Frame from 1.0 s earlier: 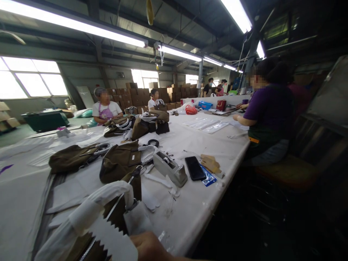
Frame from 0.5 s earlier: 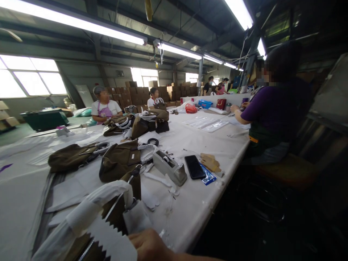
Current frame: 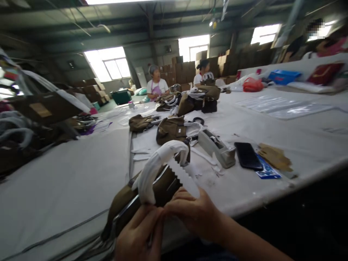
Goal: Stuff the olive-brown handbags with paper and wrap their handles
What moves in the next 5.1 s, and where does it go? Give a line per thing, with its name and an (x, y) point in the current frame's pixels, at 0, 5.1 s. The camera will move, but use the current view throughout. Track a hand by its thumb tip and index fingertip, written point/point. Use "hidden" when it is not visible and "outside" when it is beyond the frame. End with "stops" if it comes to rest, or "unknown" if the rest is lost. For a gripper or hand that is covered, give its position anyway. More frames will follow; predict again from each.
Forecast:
olive-brown handbag: (144, 196) (235, 115)

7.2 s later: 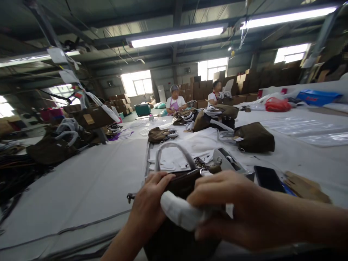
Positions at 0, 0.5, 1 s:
olive-brown handbag: (182, 214) (188, 230) (196, 236)
left hand: (169, 196)/(175, 177) (179, 232)/(187, 230) (176, 231)/(183, 221)
right hand: (196, 238)/(190, 225) (238, 197)/(209, 181) (281, 234)/(241, 198)

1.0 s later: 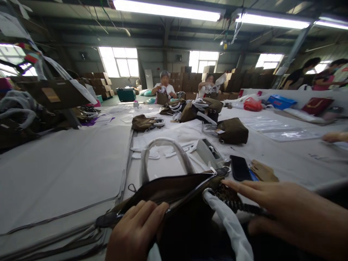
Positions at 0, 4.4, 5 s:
olive-brown handbag: (177, 217) (180, 174) (180, 174)
large white stuffing paper sheet: (71, 167) (71, 167) (52, 171)
left hand: (159, 217)/(167, 207) (111, 173)/(108, 164) (100, 172)/(98, 172)
right hand: (251, 210)/(223, 182) (143, 239)/(135, 219) (121, 180)/(116, 179)

